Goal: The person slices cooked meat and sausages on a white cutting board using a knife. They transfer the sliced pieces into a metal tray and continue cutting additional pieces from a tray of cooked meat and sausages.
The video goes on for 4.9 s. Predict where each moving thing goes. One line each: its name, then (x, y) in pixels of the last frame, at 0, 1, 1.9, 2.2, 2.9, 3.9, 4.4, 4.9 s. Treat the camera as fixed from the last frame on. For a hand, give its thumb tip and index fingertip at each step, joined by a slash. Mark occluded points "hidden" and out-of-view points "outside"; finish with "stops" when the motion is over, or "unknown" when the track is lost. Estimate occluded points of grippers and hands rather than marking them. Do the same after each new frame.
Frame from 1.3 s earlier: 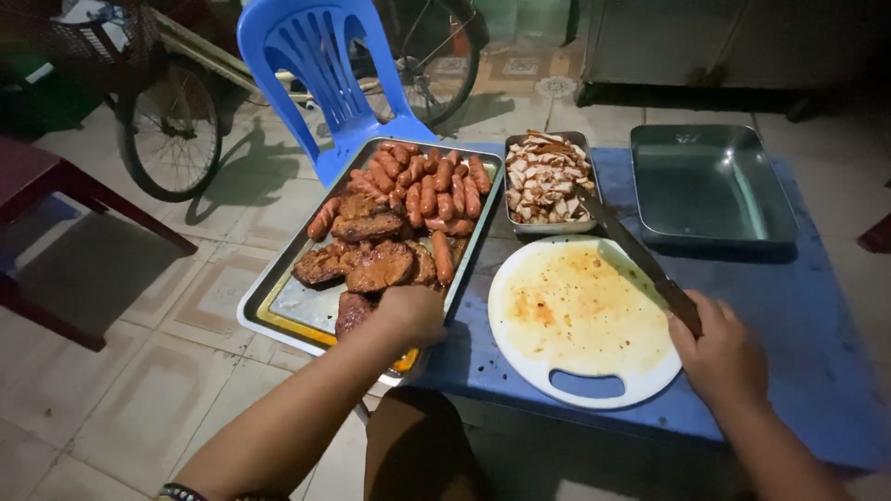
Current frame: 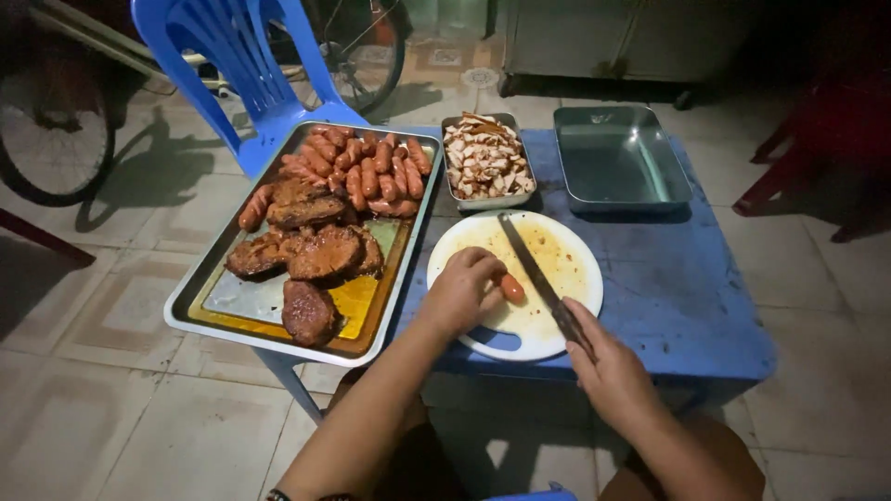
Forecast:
long kitchen knife: (543, 284) (529, 292) (565, 339) (558, 319) (539, 307) (525, 303) (525, 296) (512, 284)
cooked sausage: (507, 285) (510, 290) (493, 283) (488, 282) (488, 288) (493, 280) stops
pink sausage half: hidden hidden (517, 272) (521, 252) (545, 249) stops
left hand: (503, 292)/(504, 272) (515, 294)/(506, 280) (494, 268)/(483, 242) (489, 268)/(474, 249) (500, 279)/(486, 281) (500, 282)/(496, 268) stops
right hand: (570, 346)/(568, 299) (562, 354)/(545, 304) (615, 411)/(599, 353) (593, 383)/(582, 328) (576, 369)/(558, 321) (555, 367)/(542, 322) (562, 352)/(544, 316) (547, 340)/(528, 307)

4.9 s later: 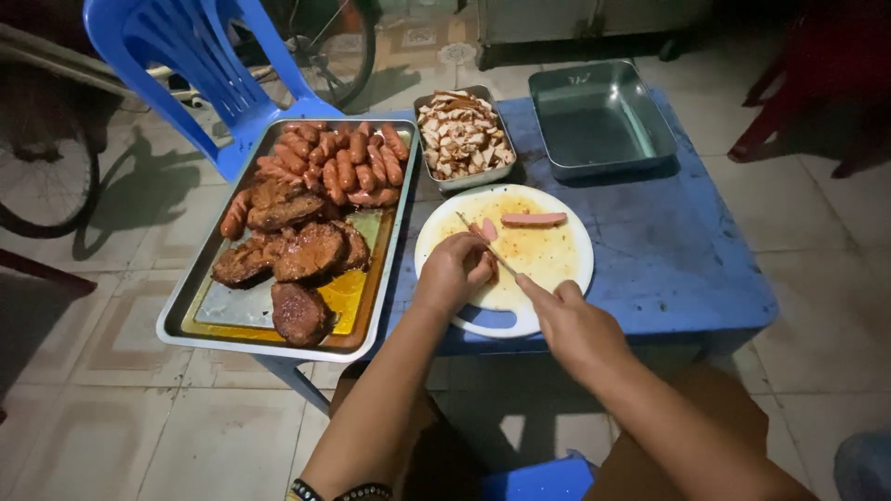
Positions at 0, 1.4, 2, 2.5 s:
long kitchen knife: (501, 260) (517, 275) (516, 277) (499, 266)
right hand: (542, 313)/(520, 282) (561, 326)/(538, 289) (562, 324)/(539, 290) (543, 314)/(520, 281)

